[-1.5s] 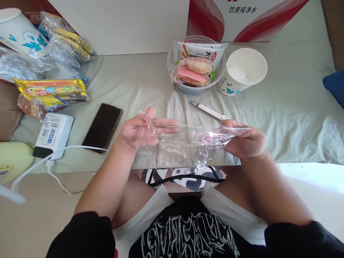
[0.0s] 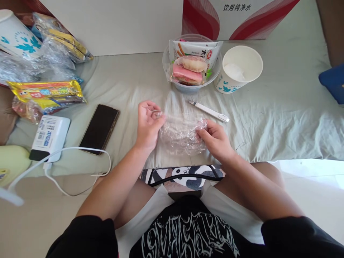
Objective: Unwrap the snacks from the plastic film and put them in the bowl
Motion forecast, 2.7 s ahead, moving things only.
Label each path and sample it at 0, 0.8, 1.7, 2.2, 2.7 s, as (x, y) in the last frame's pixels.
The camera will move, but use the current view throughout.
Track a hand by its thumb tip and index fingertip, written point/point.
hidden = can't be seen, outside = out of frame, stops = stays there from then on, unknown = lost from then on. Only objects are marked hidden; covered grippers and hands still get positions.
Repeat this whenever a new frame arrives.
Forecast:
clear plastic film: (182, 134) (173, 143) (183, 127) (182, 134) (199, 115)
left hand: (166, 114)/(154, 106) (171, 123)/(172, 118) (178, 129)/(176, 127) (168, 120)/(169, 130) (178, 122)/(176, 118)
right hand: (193, 128)/(198, 135) (185, 141)/(191, 148) (191, 128)/(190, 126) (202, 122)/(201, 133) (201, 124)/(207, 127)

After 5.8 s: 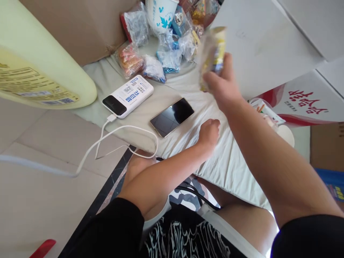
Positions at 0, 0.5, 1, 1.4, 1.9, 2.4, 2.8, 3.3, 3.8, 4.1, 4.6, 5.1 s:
clear plastic film: (212, 57) (246, 146) (254, 146) (246, 141) (249, 133) (261, 136) (258, 138) (267, 134) (261, 141) (247, 142) (239, 146) (248, 146)
long yellow snack packet: (214, 57) (243, 146) (248, 145) (241, 141) (239, 131) (248, 134) (247, 135) (246, 128) (241, 137) (232, 139) (230, 153) (234, 149)
yellow and blue snack packet: hidden hidden hidden hidden hidden hidden hidden hidden hidden hidden (233, 147) (238, 142)
white utility knife: (257, 152) (257, 152) (257, 152) (257, 152) (245, 148) (255, 150) (243, 145) (235, 146) (248, 149) (243, 148) (248, 150) (248, 150)
left hand: (220, 123)/(214, 128) (255, 149)/(243, 141) (249, 147)/(238, 127) (234, 151)/(238, 149) (234, 138)/(230, 137) (243, 143)/(231, 129) (241, 148)/(234, 135) (242, 134)/(229, 121) (240, 143)/(237, 119) (226, 141)/(228, 127) (216, 128)/(220, 124) (218, 125)/(218, 123)
right hand: (205, 78)/(208, 62) (239, 153)/(241, 144) (242, 155)/(243, 152) (241, 151)/(241, 153) (247, 156)/(247, 151) (255, 160)/(253, 162) (243, 156)/(238, 160) (236, 158)/(235, 166) (251, 156)/(246, 152) (248, 155)/(245, 149) (242, 163)/(236, 158) (256, 161)/(258, 152)

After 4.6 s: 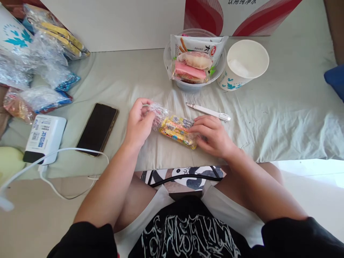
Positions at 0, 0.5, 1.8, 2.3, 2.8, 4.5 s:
clear plastic film: (169, 125) (176, 120) (174, 147) (167, 145) (162, 143) (148, 109)
long yellow snack packet: (177, 133) (182, 124) (179, 133) (177, 135) (178, 139) (200, 45)
yellow and blue snack packet: (181, 123) (182, 114) (179, 121) (177, 126) (174, 131) outside
left hand: (154, 112)/(153, 106) (149, 110)/(151, 106) (171, 126)/(169, 126) (158, 106)/(158, 113) (155, 109)/(157, 111) (150, 118)/(156, 117)
right hand: (198, 136)/(188, 133) (214, 123)/(211, 111) (187, 140)/(182, 122) (183, 140)/(178, 126) (182, 144)/(180, 132) (196, 12)/(200, 10)

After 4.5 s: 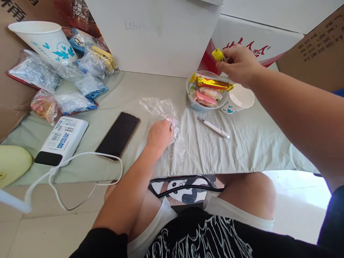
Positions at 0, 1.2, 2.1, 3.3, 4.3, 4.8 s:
clear plastic film: (166, 120) hidden (199, 142) (201, 142) (179, 138) (199, 133)
yellow and blue snack packet: (220, 56) (209, 73) stops
right hand: (214, 64)/(213, 62) (218, 106)/(216, 99) (230, 132)/(233, 136) (236, 125)/(233, 129) (194, 164)/(190, 151) (229, 135)/(226, 128)

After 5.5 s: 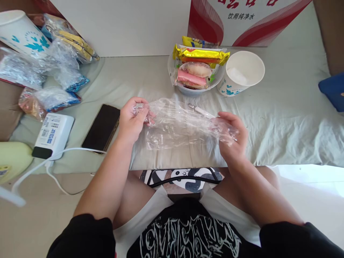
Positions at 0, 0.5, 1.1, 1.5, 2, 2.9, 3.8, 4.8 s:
clear plastic film: (183, 125) (173, 126) (169, 130) (204, 131) (193, 132) (202, 136) (186, 128) (198, 137)
left hand: (152, 103)/(146, 105) (150, 99)/(143, 102) (152, 101)/(146, 103) (164, 112)/(155, 112) (162, 109)/(158, 110) (165, 125)/(165, 119) (138, 102)/(141, 106) (180, 128)/(180, 110)
right hand: (214, 125)/(214, 117) (201, 146)/(199, 116) (195, 138)/(185, 134) (257, 120)/(239, 97) unknown

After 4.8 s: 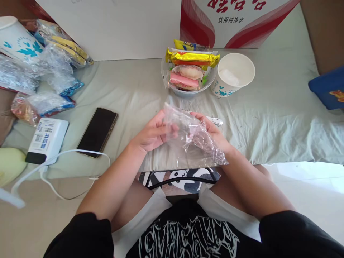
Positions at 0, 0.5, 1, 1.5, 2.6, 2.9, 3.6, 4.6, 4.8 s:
clear plastic film: (192, 138) (186, 148) (180, 135) (177, 125) (193, 148) (186, 146) (186, 150) (190, 150) (187, 147)
left hand: (173, 129)/(174, 111) (166, 130)/(164, 113) (146, 107)/(166, 102) (159, 117)/(154, 102) (173, 187)/(158, 116) (196, 178)/(177, 124) (179, 136)/(174, 117) (172, 143)/(175, 130) (174, 137)/(171, 132)
right hand: (192, 132)/(190, 116) (224, 123)/(186, 120) (196, 129)/(192, 121) (196, 124)/(194, 125) (199, 139)/(190, 133) (185, 144)/(192, 138) (211, 143)/(202, 142) (215, 137)/(210, 131) (216, 137)/(210, 130)

